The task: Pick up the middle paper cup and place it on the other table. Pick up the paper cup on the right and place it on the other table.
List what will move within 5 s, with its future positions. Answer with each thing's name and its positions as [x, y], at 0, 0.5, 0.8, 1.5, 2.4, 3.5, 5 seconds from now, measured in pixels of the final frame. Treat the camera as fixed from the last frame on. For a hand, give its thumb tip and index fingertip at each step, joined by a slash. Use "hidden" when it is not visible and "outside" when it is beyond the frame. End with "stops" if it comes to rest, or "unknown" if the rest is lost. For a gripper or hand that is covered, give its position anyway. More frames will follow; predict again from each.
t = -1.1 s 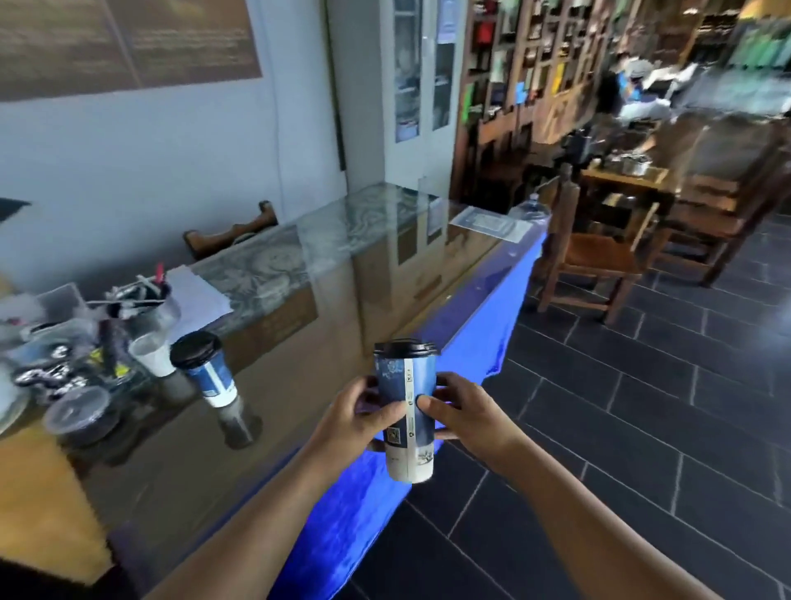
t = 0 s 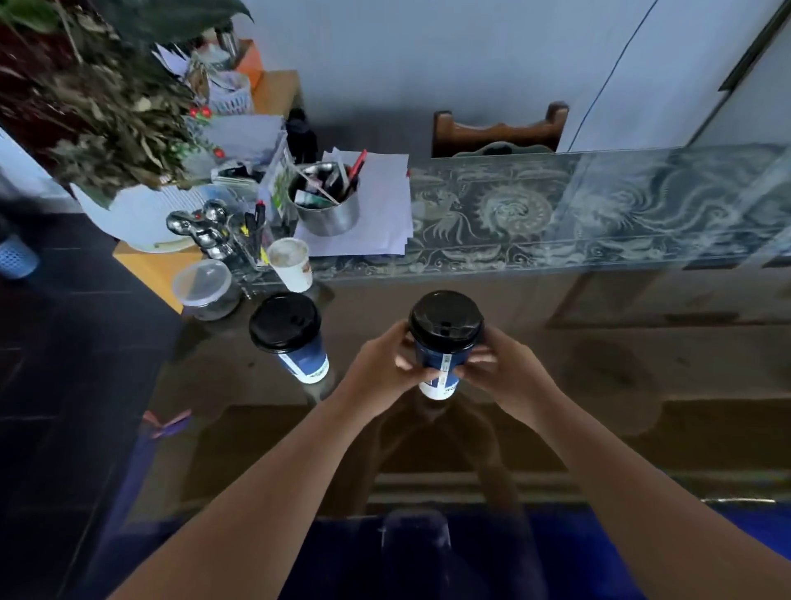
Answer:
left hand: [436, 374]/[425, 329] [433, 362]/[423, 318] [439, 367]/[423, 320] [430, 431]/[404, 373] outside outside unknown
right hand: [456, 372]/[456, 337] [449, 363]/[452, 317] [446, 369]/[452, 323] [478, 434]/[493, 401] outside outside unknown

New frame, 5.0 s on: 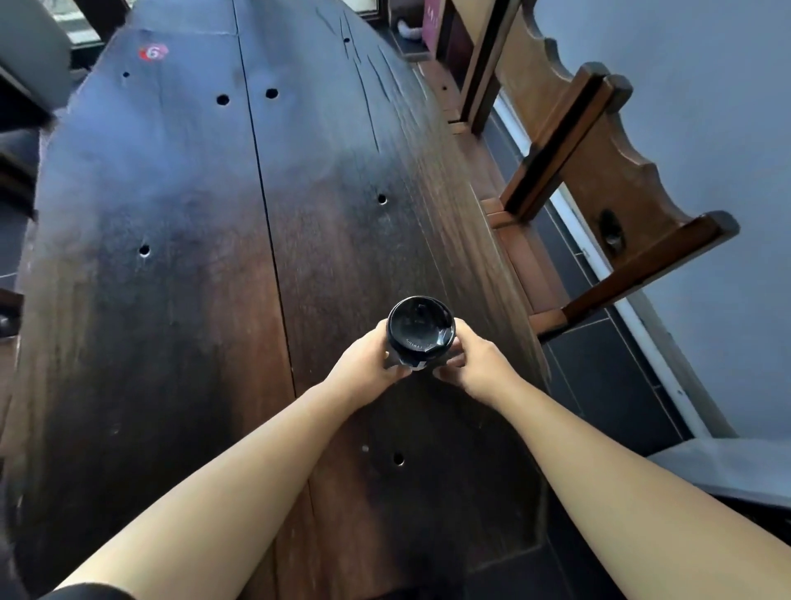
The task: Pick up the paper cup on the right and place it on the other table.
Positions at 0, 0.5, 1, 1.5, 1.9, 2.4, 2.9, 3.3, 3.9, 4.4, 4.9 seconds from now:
blue and white paper cup with black lid: [420, 335] [411, 382] outside outside outside hidden hidden hidden hidden hidden hidden
left hand: [409, 371]/[403, 326] [410, 406]/[404, 370] outside/[403, 514] outside outside unknown
right hand: [437, 374]/[435, 326] [419, 408]/[421, 374] [438, 598]/[433, 510] outside outside unknown

